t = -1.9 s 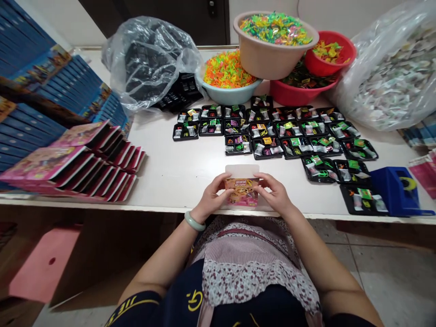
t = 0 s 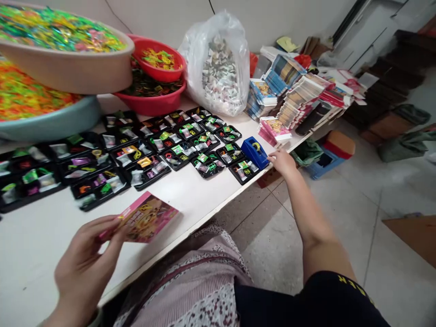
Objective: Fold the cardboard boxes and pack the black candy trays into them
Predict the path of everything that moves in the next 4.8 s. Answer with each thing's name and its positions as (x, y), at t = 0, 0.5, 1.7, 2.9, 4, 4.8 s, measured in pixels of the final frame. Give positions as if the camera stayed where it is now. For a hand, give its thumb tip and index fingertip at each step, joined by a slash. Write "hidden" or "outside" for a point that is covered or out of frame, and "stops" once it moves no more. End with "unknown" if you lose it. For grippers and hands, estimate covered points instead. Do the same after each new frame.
pink printed cardboard box: (144, 219) hidden (122, 244) (105, 254) (101, 249) (101, 250)
black candy tray: (208, 164) (208, 164) (210, 169) (183, 203) (155, 232) (154, 232)
right hand: (269, 158)/(268, 158) (270, 162)/(273, 165) (213, 183)/(209, 179) (188, 217)/(172, 205) (162, 250)/(143, 236) (157, 245)/(142, 235)

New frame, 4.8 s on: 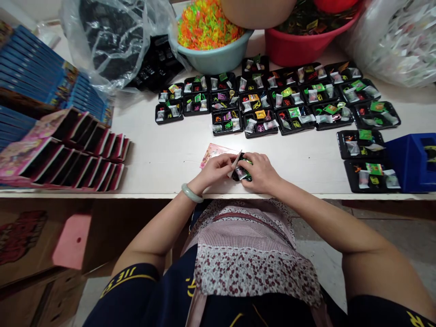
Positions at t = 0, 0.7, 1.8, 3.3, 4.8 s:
left hand: (235, 167)/(230, 172) (235, 164)/(230, 169) (234, 165)/(231, 167) (240, 182)/(237, 180) (225, 169)/(221, 174)

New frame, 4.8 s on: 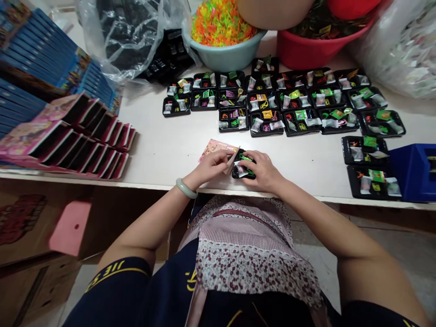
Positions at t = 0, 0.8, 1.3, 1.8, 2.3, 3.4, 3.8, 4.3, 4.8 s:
left hand: (230, 164)/(225, 169) (235, 163)/(231, 166) (235, 162)/(229, 166) (237, 162)/(231, 166) (239, 163)/(235, 166) stops
right hand: (243, 177)/(237, 165) (239, 173)/(238, 159) (239, 173)/(238, 165) (239, 174)/(239, 165) (238, 171)/(239, 159) (243, 169)/(242, 167) (242, 165)/(239, 167) (246, 167)/(240, 164) (240, 171)/(238, 170)

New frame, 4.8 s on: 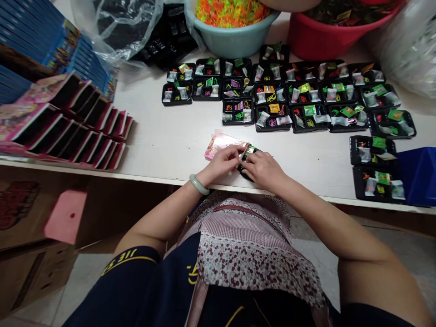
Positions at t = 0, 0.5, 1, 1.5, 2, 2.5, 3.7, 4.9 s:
black candy tray: (253, 163) (254, 164) (252, 166) (252, 167) (252, 164) (253, 164) (249, 165) (244, 158)
left hand: (241, 161)/(236, 165) (241, 161)/(236, 165) (241, 162)/(236, 165) (240, 163)/(235, 166) (240, 163)/(236, 166) (241, 163)/(236, 166) (234, 181)/(234, 177) (241, 168)/(233, 169)
right hand: (242, 167)/(240, 166) (251, 178)/(248, 173) (253, 168)/(250, 158) (257, 152)/(251, 150) (256, 162)/(250, 149) (252, 170)/(246, 165) (244, 178)/(248, 150) (240, 169)/(243, 148)

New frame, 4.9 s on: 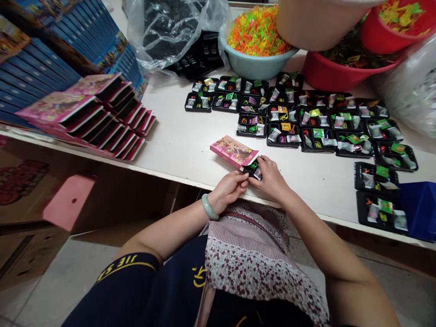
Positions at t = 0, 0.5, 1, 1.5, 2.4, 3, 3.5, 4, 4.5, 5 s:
pink printed cardboard box: (234, 152) (235, 151) (233, 152) (230, 153) (236, 157) (239, 157) (245, 154) (241, 157) (239, 158) (233, 157)
black candy tray: (253, 167) (253, 167) (252, 167) (249, 165) (254, 169) (255, 164) (248, 158) (243, 155) (242, 161) (235, 160)
left hand: (251, 175)/(243, 176) (249, 173)/(244, 176) (244, 173)/(246, 165) (244, 166)/(245, 170) (248, 168)/(245, 171) (252, 170)/(247, 174) (240, 154)/(234, 156) (234, 150)/(228, 153) (234, 153)/(228, 157) (231, 153)/(225, 157)
right hand: (249, 177)/(253, 158) (246, 175)/(255, 158) (246, 174)/(253, 157) (246, 176)/(254, 152) (251, 180)/(253, 159) (256, 172)/(253, 174) (253, 166)/(245, 154) (249, 163)/(240, 156) (246, 166)/(236, 163) (246, 161)/(239, 150)

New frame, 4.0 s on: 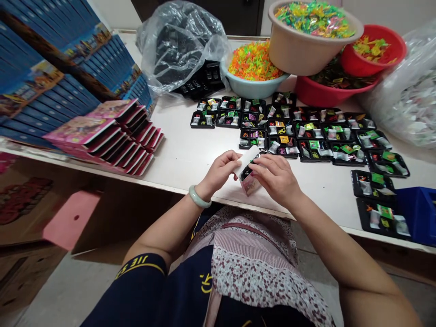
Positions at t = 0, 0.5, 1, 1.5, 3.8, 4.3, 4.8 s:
black candy tray: (250, 168) (250, 173) (243, 173) (242, 174) hidden hidden hidden
right hand: (256, 175)/(247, 168) (253, 178)/(244, 175) (253, 173)/(246, 163) (252, 173)/(246, 171) outside outside outside

